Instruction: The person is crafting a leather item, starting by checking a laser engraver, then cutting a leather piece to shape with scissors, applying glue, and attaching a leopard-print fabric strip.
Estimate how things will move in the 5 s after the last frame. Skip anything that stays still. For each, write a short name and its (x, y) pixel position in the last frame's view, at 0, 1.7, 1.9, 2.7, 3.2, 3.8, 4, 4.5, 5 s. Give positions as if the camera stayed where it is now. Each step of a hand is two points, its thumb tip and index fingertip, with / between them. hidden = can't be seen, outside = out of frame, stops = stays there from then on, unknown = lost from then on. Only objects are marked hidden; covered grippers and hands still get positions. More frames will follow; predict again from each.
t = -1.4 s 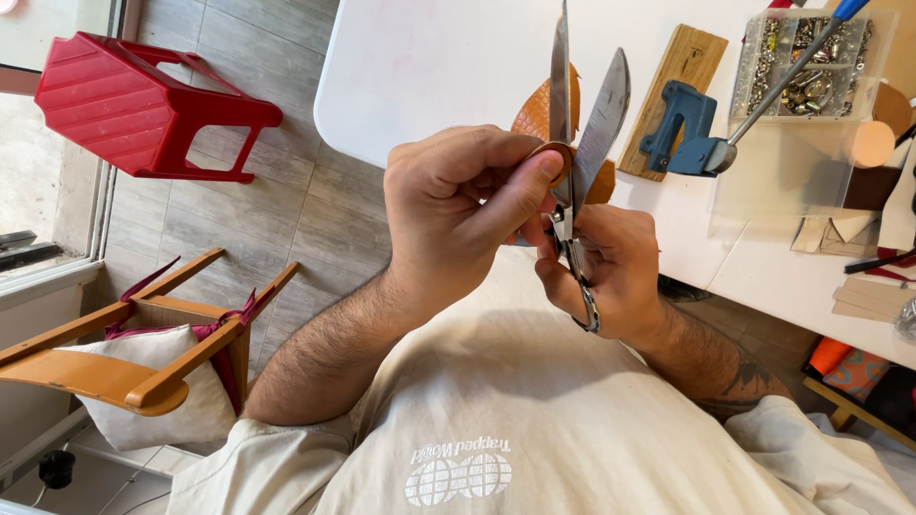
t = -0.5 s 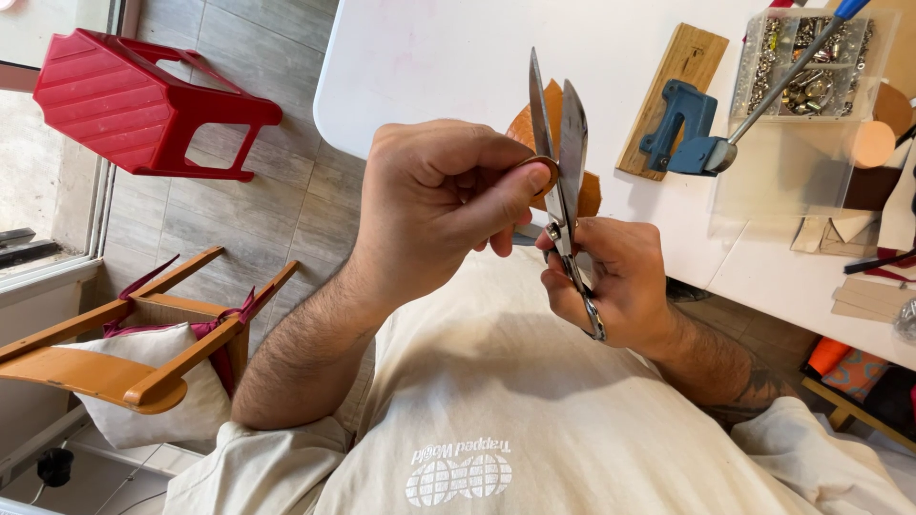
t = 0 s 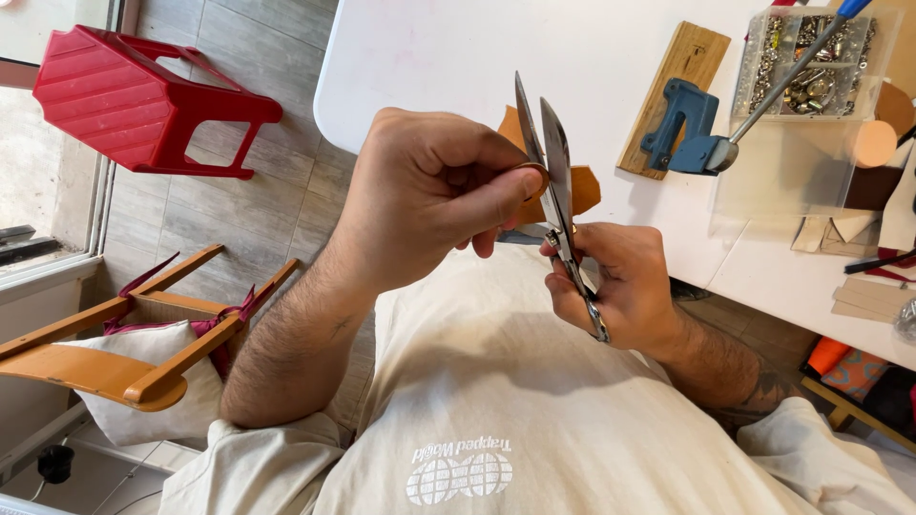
metal scissors with black handles: (561, 236) (588, 126) stops
small round leather disc: (530, 182) hidden (466, 176) (617, 208) (707, 228) (652, 193) (565, 113) (529, 55) (529, 55)
tan leather scrap with a hole: (544, 175) (514, 119) stops
right hand: (554, 272)/(557, 265) (577, 154)/(574, 158) (555, 209)/(559, 195) (635, 335)/(633, 332) (725, 316)/(716, 320) (720, 295)/(713, 313) (712, 292)/(708, 312) (645, 306)/(639, 314) (788, 179)/(785, 180)

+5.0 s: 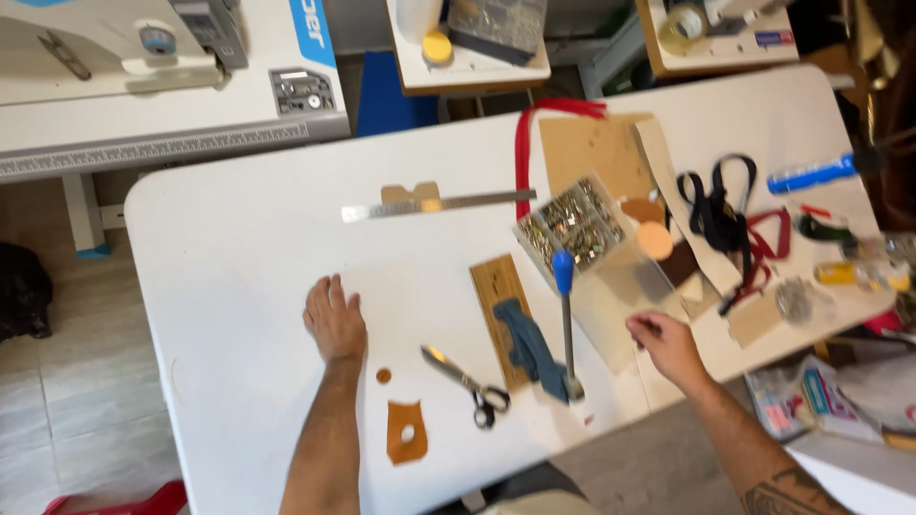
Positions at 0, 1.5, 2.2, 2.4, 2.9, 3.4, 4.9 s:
small jar of cream-colored paste: hidden (694, 340) outside outside outside (417, 476) (281, 508)
yellow jar lid: hidden (718, 325) outside outside (461, 488) (446, 460) (446, 336)
left hand: (352, 296)/(335, 282) (365, 288)/(330, 270) outside outside outside/(461, 500) (397, 445)/(424, 468) (241, 494)/(289, 453)
right hand: (631, 326)/(629, 323) (660, 391)/(657, 352) outside outside outside/(470, 493) (455, 492)/(442, 496) outside

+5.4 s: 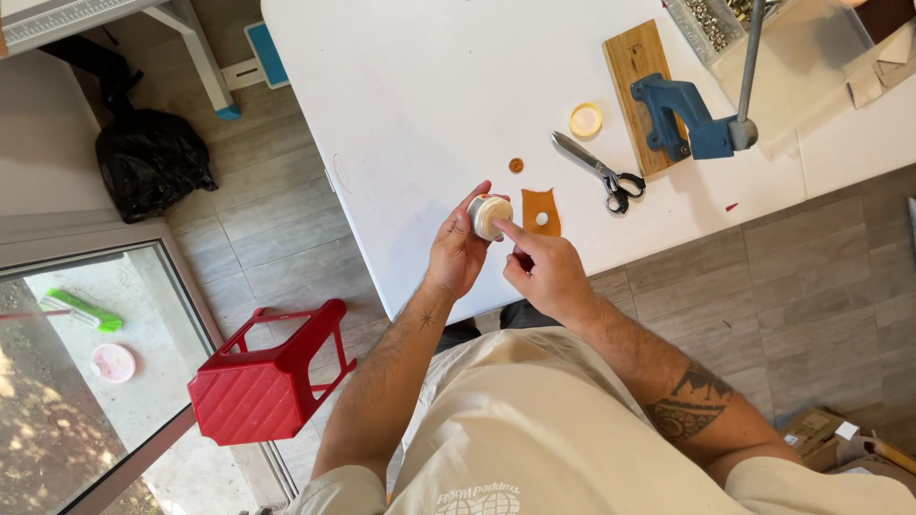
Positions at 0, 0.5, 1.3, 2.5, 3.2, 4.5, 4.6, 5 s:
small round leather disc: (515, 166) (515, 166) (515, 166) (515, 166) (483, 226) (550, 212) (581, 213) (609, 198)
small jar of cream-colored paste: (490, 217) (465, 203) (453, 160) stops
left hand: (458, 207)/(485, 183) (442, 203)/(451, 174) (471, 179)/(439, 149) (460, 260)/(464, 251) (474, 262)/(476, 254) (489, 234)/(485, 228) (522, 196)/(521, 177) (575, 136)/(574, 125)
right hand: (514, 257)/(496, 218) (553, 226)/(540, 194) (579, 235)/(570, 214) (519, 272)/(506, 233) (497, 265)/(486, 228) (549, 248)/(554, 209) (578, 253)/(587, 213) (609, 237)/(612, 199)

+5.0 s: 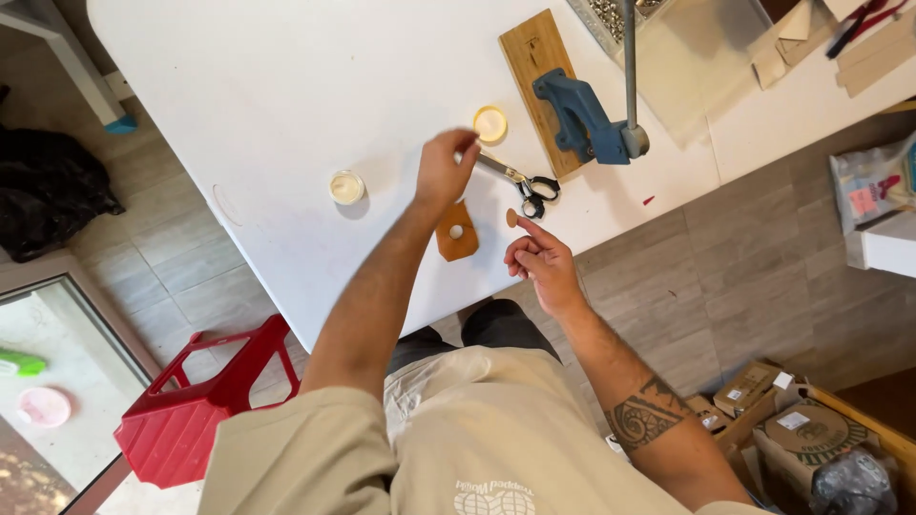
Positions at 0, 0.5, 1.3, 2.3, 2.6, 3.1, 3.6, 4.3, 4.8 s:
small round leather disc: (512, 217) (460, 210) stops
small jar of cream-colored paste: (346, 189) (346, 189) (346, 189) (346, 189) (363, 194) (379, 241) (388, 237) (407, 264) (333, 249)
yellow jar lid: (490, 124) (490, 124) (502, 124) (440, 228) (430, 237) (383, 241) (394, 233) (413, 262) (331, 245)
left hand: (479, 147)/(477, 135) (446, 242)/(438, 214) (497, 152)/(501, 86) (377, 211)/(302, 177) (373, 209)/(325, 171) (397, 246)/(364, 208) (399, 247)/(349, 205) (413, 266)/(387, 239) (345, 251)/(304, 225)
right hand: (519, 257)/(518, 217) (472, 253)/(464, 216) (507, 261)/(512, 220) (432, 254)/(465, 189) (420, 261)/(454, 199) (390, 260)/(370, 208) (390, 274)/(428, 195) (413, 282)/(432, 223) (496, 305)/(516, 258)

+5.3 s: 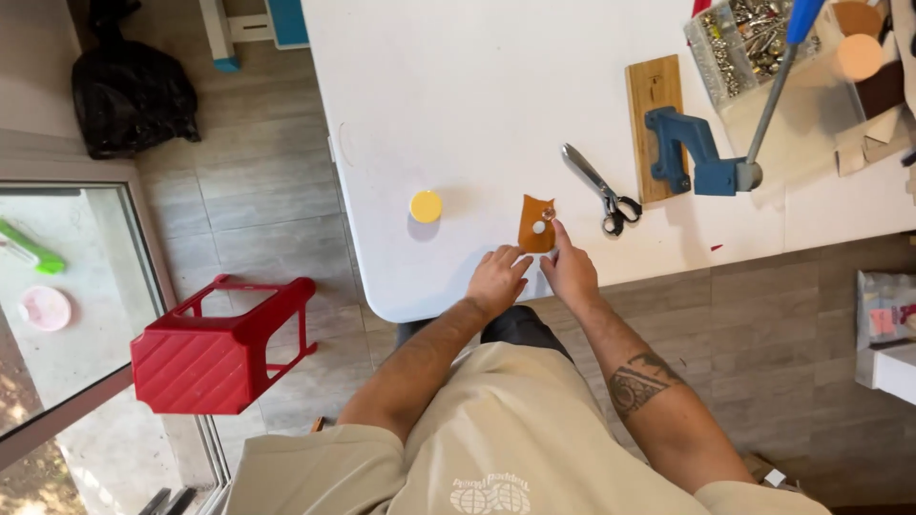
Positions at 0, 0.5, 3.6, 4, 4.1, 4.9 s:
left hand: (524, 281)/(531, 258) (539, 226)/(548, 187) unknown
right hand: (542, 261)/(555, 222) (591, 272)/(605, 235) outside outside outside outside

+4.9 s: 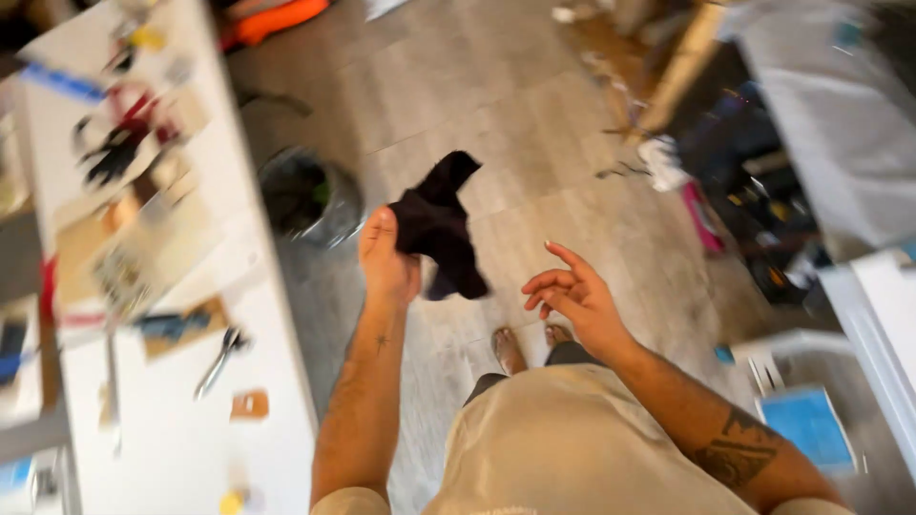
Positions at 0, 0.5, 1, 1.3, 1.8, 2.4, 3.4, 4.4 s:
dark cloth rag: (437, 229) (332, 332) (255, 412) (220, 443) (199, 396) (188, 368) (200, 408) (245, 394)
left hand: (391, 218)/(403, 229) (306, 370)/(320, 356) (262, 438)/(262, 434) (225, 459)/(224, 450) (199, 415)/(204, 404) (190, 383)/(190, 371) (191, 421)/(194, 417) (242, 406)/(215, 429)
right hand: (550, 302)/(552, 249) (421, 387)/(372, 341) (302, 458)/(242, 445) (243, 467)/(208, 469) (131, 424)/(124, 433) (134, 351)/(97, 375) (167, 412)/(173, 401) (236, 400)/(233, 403)

